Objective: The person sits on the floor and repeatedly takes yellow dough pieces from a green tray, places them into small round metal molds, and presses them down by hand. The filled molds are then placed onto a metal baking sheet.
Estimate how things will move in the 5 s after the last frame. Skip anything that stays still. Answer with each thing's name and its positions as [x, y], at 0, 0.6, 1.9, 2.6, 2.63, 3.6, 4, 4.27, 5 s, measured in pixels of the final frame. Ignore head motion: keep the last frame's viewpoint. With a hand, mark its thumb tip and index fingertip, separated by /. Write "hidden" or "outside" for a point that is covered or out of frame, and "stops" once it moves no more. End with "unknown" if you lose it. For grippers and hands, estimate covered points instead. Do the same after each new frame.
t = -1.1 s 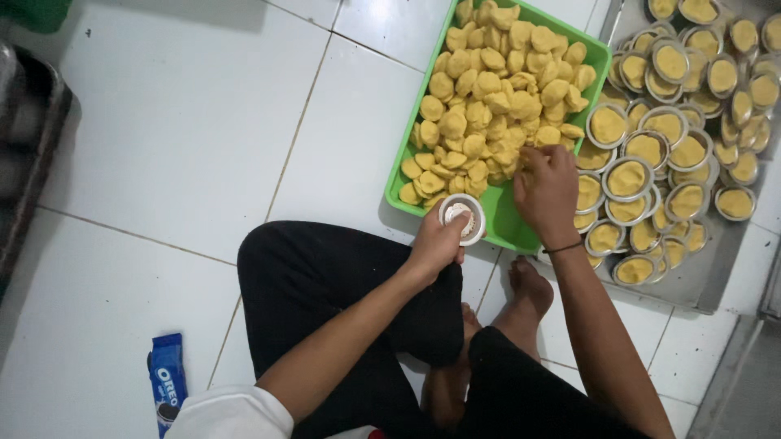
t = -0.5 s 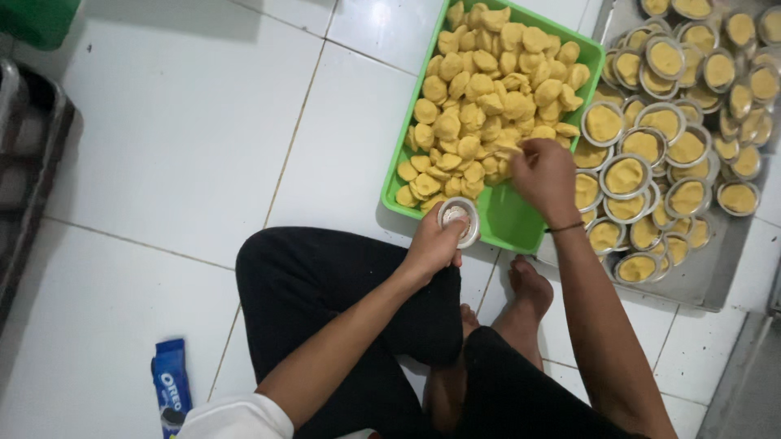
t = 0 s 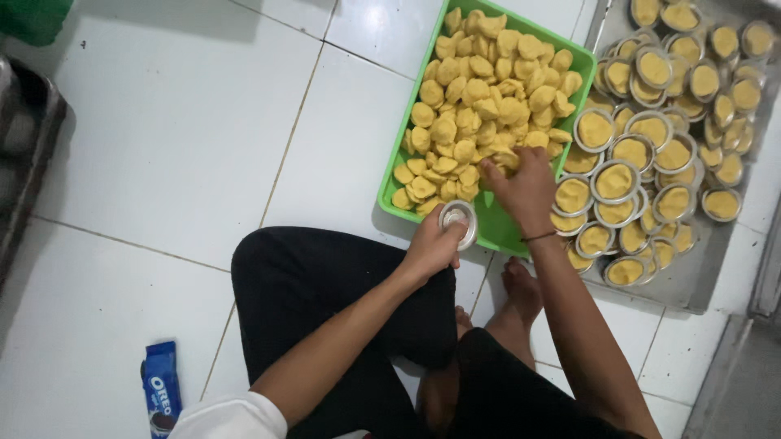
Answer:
small round metal mold: [459, 224] [459, 226] [480, 235] [469, 235] [467, 235] [467, 234] [630, 151] hidden hidden
small round metal mold: hidden hidden hidden hidden hidden hidden [438, 208] [438, 214] [474, 224]
yellow dough piece: [504, 160] [543, 198] [476, 234] [470, 238] [467, 238] [467, 236] [630, 151] hidden hidden
left hand: [464, 232]/[465, 224] [467, 237]/[456, 218] [477, 237]/[492, 221] [482, 232]/[490, 220] [480, 229]/[490, 221] [489, 232]/[481, 229] [445, 203]/[445, 207] [443, 211]/[438, 201] [478, 236]/[484, 206]
right hand: [492, 173]/[514, 161] [537, 216]/[554, 191] [484, 241]/[490, 209] [484, 231]/[495, 227] [483, 231]/[494, 228] [480, 239]/[487, 232] [553, 210]/[563, 208] [463, 169]/[455, 158] [485, 229]/[485, 212]

